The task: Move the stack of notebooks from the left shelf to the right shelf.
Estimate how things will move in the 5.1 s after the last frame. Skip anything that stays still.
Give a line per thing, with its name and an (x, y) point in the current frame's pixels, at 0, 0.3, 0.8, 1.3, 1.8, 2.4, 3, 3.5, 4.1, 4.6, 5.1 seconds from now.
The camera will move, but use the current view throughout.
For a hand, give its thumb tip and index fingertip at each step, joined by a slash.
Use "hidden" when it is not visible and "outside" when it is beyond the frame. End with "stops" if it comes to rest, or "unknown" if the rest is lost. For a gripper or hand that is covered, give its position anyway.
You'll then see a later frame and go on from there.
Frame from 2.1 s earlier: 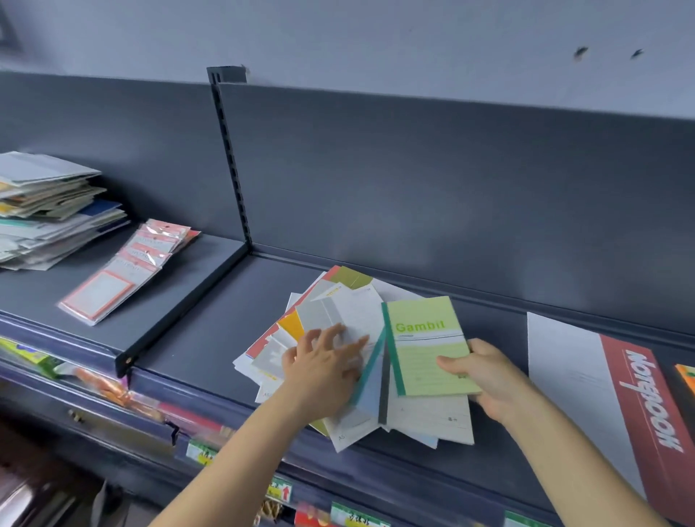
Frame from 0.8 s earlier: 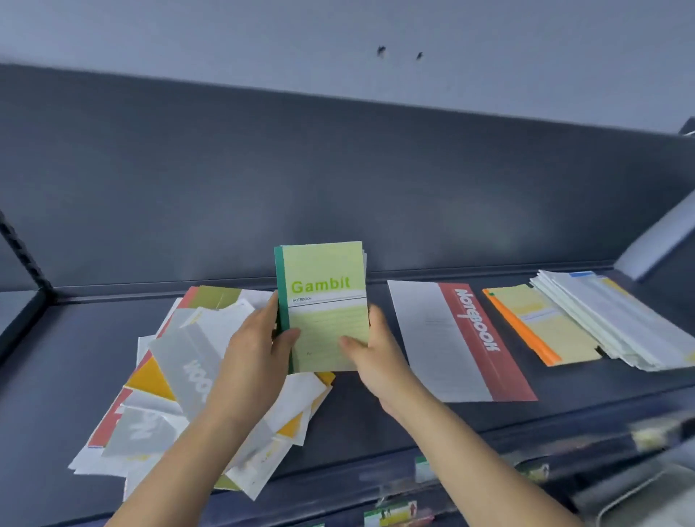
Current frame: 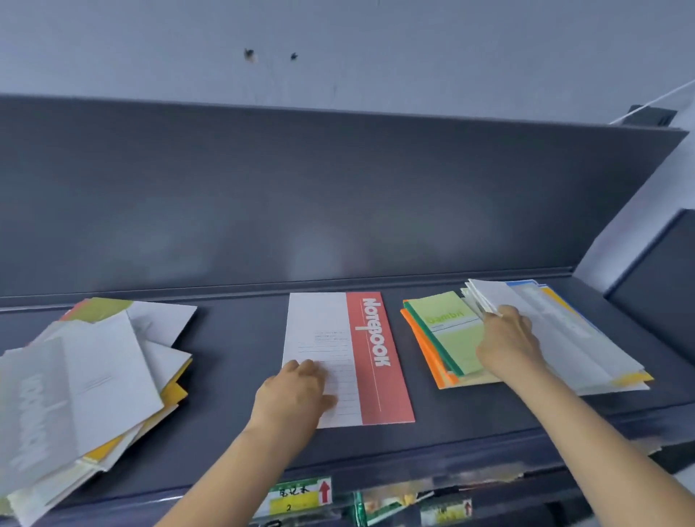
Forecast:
stack of grey and yellow notebooks: (71, 397) (71, 397) (97, 374) (162, 297) (126, 381) (167, 353) (198, 342) (173, 374) (131, 360) (88, 370) (128, 395)
large olive, red and blue notebooks: (130, 315) (130, 315) (130, 315) (130, 315) (130, 315) (130, 315) (130, 315) (130, 315) (170, 263) (119, 243) (133, 351)
left hand: (330, 386)/(329, 361) (296, 388)/(294, 362) (116, 384)/(120, 388) outside outside outside outside (43, 400)/(77, 373) (21, 359)/(29, 363) outside (34, 368)/(17, 370)
right hand: (494, 342)/(486, 328) (393, 324)/(383, 296) (156, 344)/(179, 319) (137, 303)/(152, 299) (128, 368)/(149, 330) (177, 352)/(182, 346) (188, 339)/(192, 331) (173, 377)/(191, 365) (150, 369)/(153, 344) (113, 382)/(134, 368) (136, 400)/(137, 384)

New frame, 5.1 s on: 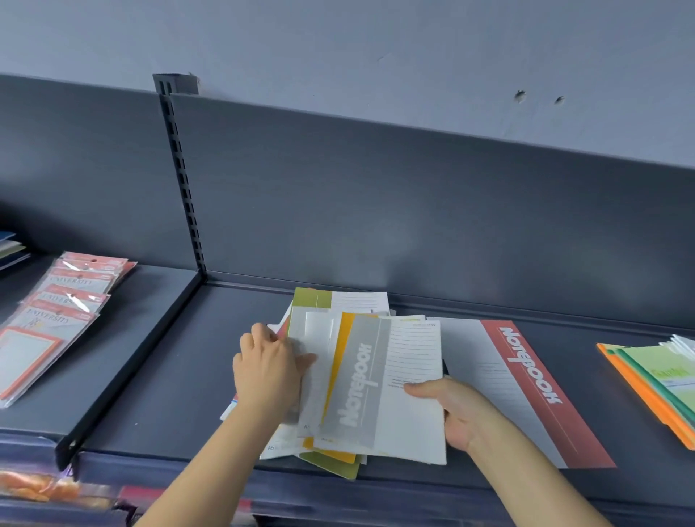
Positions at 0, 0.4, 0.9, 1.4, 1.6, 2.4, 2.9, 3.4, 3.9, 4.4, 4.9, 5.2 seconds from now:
stack of grey and yellow notebooks: (378, 386) (389, 393) (454, 366) outside outside outside hidden hidden hidden hidden hidden hidden
large olive, red and blue notebooks: (337, 304) (337, 304) (337, 304) (337, 304) (337, 304) (337, 304) (350, 361) (384, 367) (395, 361) (408, 353) (413, 343) (432, 332)
left hand: (312, 346)/(287, 344) (320, 361)/(332, 345) (423, 358)/(410, 359) (661, 378)/(642, 355) outside (645, 399)/(595, 361) (331, 375)/(287, 347) (285, 362)/(279, 361) (319, 404)/(323, 381) (312, 374)/(300, 337) (358, 354)/(362, 349) (367, 348)/(370, 341)
right hand: (401, 395)/(394, 378) (410, 398)/(401, 385) (477, 370)/(470, 347) outside outside (683, 366)/(664, 327) (394, 369)/(393, 365) (421, 380)/(417, 373) (431, 375)/(432, 367) (447, 370)/(440, 358) (454, 371)/(444, 356) (471, 363)/(463, 347)

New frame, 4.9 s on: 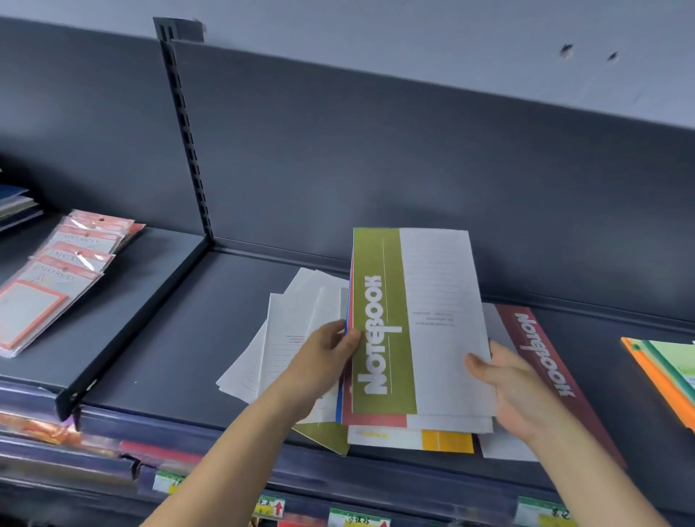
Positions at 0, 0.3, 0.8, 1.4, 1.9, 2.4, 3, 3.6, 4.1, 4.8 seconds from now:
large olive, red and blue notebooks: (418, 324) (436, 312) (530, 357) (535, 388) stops
white notebooks with yellow band: (424, 439) (424, 439) (363, 367) (383, 374) (401, 378) (379, 372) (364, 369) (387, 378) (432, 337) outside
large white notebooks with olive band: (255, 364) (255, 364) (255, 364) (255, 364) (255, 364) (255, 364) (255, 364) (307, 352) (333, 289) (539, 394)
left hand: (359, 331)/(364, 326) (368, 325)/(372, 318) (336, 334)/(339, 332) (341, 345)/(328, 330) (326, 321)/(333, 330) (280, 335)/(278, 328) (316, 341)/(315, 335) (309, 367)/(268, 345) (308, 285)/(294, 295) (590, 370)/(560, 346)
right hand: (460, 356)/(451, 339) (479, 348)/(473, 331) (573, 384)/(562, 368) (389, 359)/(412, 332) (397, 362)/(417, 343) (388, 355)/(403, 334) (396, 358)/(397, 346) (410, 365)/(406, 356) (463, 328)/(462, 313) outside

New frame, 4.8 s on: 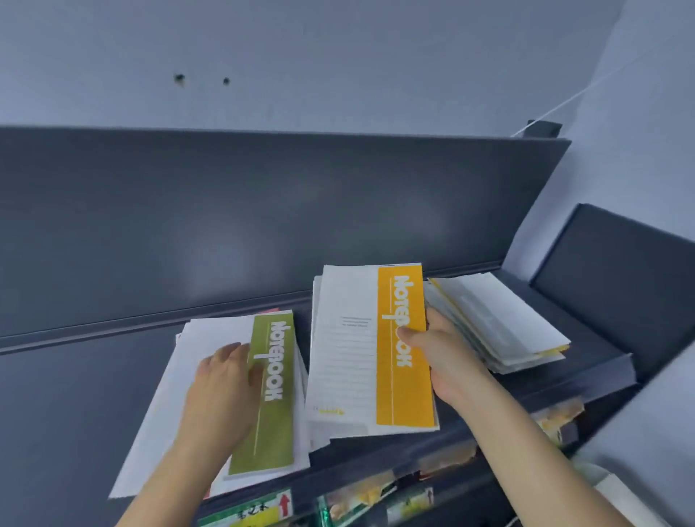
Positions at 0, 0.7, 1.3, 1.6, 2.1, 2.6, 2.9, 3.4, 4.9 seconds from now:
white notebooks with yellow band: (371, 348) (505, 317) (491, 320) stops
left hand: (260, 357)/(251, 342) (423, 336)/(411, 330) (248, 372)/(248, 353) outside unknown
right hand: (395, 326)/(391, 313) (534, 324)/(529, 328) (370, 324)/(352, 306) (50, 430)/(37, 393) outside outside unknown

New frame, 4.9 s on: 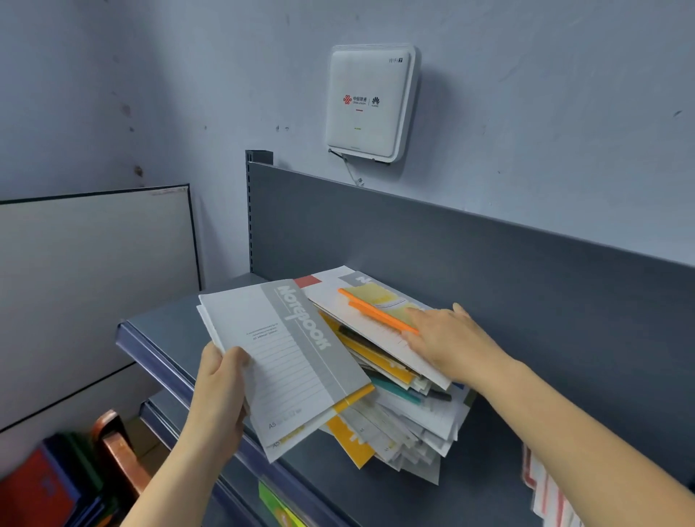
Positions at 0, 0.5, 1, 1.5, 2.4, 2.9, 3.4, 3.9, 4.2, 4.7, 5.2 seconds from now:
white notebooks with grey band: (285, 359) (304, 359) (284, 370) (210, 374) (207, 371) (217, 372) (348, 399) outside outside outside hidden
small yellow Gambit notebooks: (382, 306) (380, 303) (333, 352) (266, 363) (260, 363) (271, 367) (418, 416) outside hidden hidden hidden
large grey and red notebooks: (347, 296) (347, 296) (347, 296) (381, 312) (358, 313) (368, 273) (570, 309) outside hidden hidden hidden
left hand: (241, 353)/(247, 340) (260, 351)/(265, 340) (300, 346)/(291, 335) (227, 365)/(208, 351) (218, 360)/(197, 347) (229, 360)/(210, 345) (374, 392)/(358, 365) outside unknown
right hand: (410, 327)/(406, 318) (398, 307)/(401, 308) (334, 387)/(332, 377) (410, 350)/(406, 351) (370, 343)/(386, 349) (426, 291)/(431, 312) (666, 366)/(640, 368) unknown

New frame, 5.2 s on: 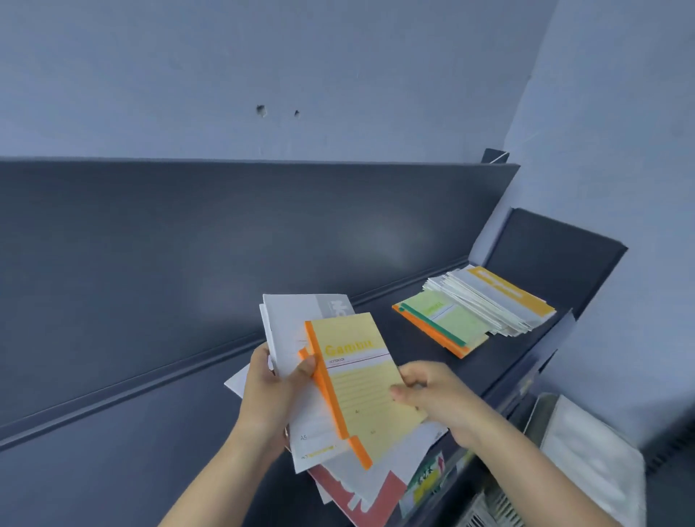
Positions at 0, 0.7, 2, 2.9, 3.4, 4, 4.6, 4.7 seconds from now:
white notebooks with grey band: (299, 369) (402, 327) hidden hidden hidden hidden hidden hidden
small yellow Gambit notebooks: (362, 382) (461, 314) (479, 319) hidden hidden hidden hidden hidden
left hand: (317, 355)/(296, 344) (371, 317)/(380, 303) (288, 448)/(303, 422) unknown
right hand: (391, 389)/(383, 388) (485, 314)/(485, 324) (361, 324)/(342, 317) unknown

